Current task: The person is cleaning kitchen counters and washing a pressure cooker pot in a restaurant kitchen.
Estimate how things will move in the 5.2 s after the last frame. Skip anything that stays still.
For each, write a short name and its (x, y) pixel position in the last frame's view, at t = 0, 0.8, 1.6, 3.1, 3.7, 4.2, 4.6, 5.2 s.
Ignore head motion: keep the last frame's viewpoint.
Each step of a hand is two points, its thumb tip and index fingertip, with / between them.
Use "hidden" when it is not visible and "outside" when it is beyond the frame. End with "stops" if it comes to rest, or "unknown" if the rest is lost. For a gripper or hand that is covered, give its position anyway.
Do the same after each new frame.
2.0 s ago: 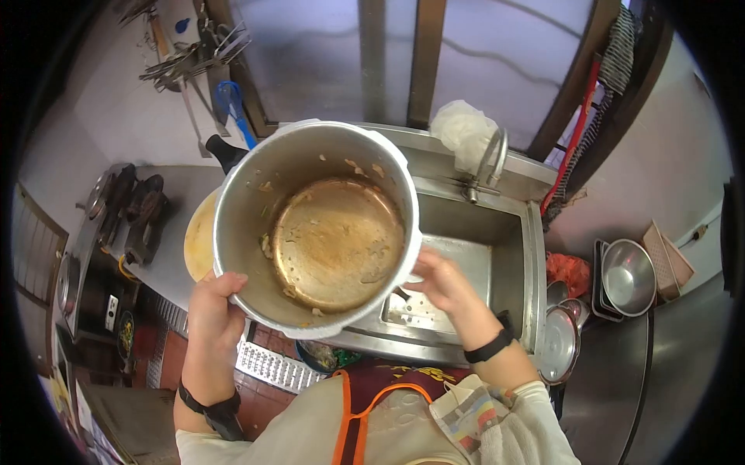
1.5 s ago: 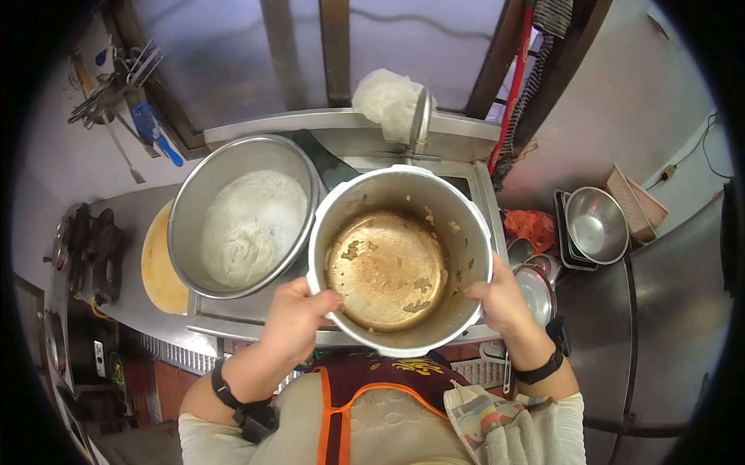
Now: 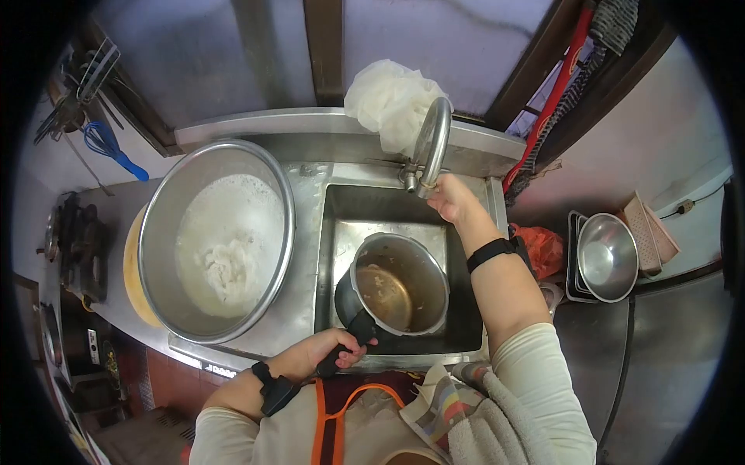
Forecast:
pressure cooker pot: (393, 287) (408, 288) (400, 284) (398, 289) (405, 284) (410, 302) (409, 294) (411, 287)
left hand: (356, 348)/(374, 343) (352, 358)/(379, 349) (336, 365)/(366, 356) (339, 377)/(352, 368) (343, 371)/(341, 367) (349, 376)/(352, 371) (351, 372)/(356, 365) (358, 374)/(357, 367)
right hand: (424, 186)/(420, 179) (394, 243)/(380, 228) (401, 239)/(390, 223) (408, 329)/(405, 318) (411, 301)/(409, 288) (396, 246)/(388, 233) (360, 310)/(349, 308) (403, 266)/(396, 248)

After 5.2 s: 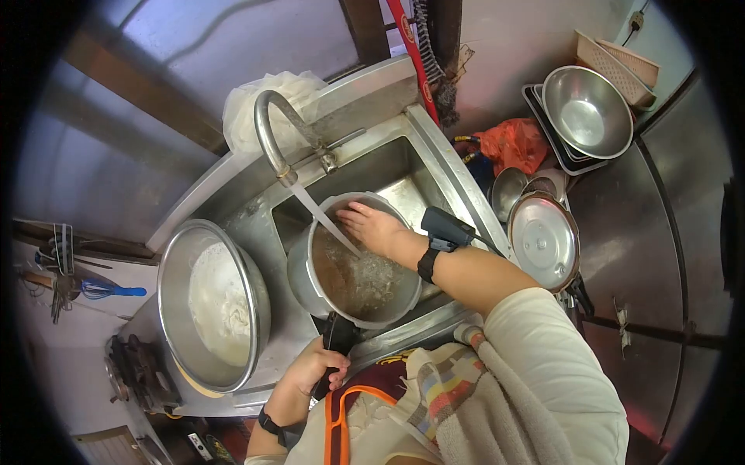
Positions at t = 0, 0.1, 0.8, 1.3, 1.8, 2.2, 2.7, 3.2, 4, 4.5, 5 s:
pressure cooker pot: (357, 262) (354, 259) (353, 252) (341, 259) (354, 268) (356, 267) (357, 272) (355, 274) (345, 270) (339, 271) (341, 259)
left hand: (344, 363)/(344, 357) (344, 364)/(344, 354) (347, 349)/(333, 319) (337, 365)/(329, 336) (340, 376)/(343, 360) (334, 375)/(348, 353) (330, 375)/(337, 367) (320, 380)/(334, 371) (325, 379)/(333, 362) (329, 379)/(334, 355) (345, 361)/(346, 340)
right hand: (363, 241)/(350, 228) (378, 257)/(369, 244) (436, 283)/(423, 274) (462, 252)/(453, 229) (396, 214)/(388, 193) (350, 198)/(329, 183) (346, 193)/(323, 186) (327, 186)/(316, 178) (356, 169)/(334, 161) (360, 187)/(342, 170) (368, 286)/(367, 273)

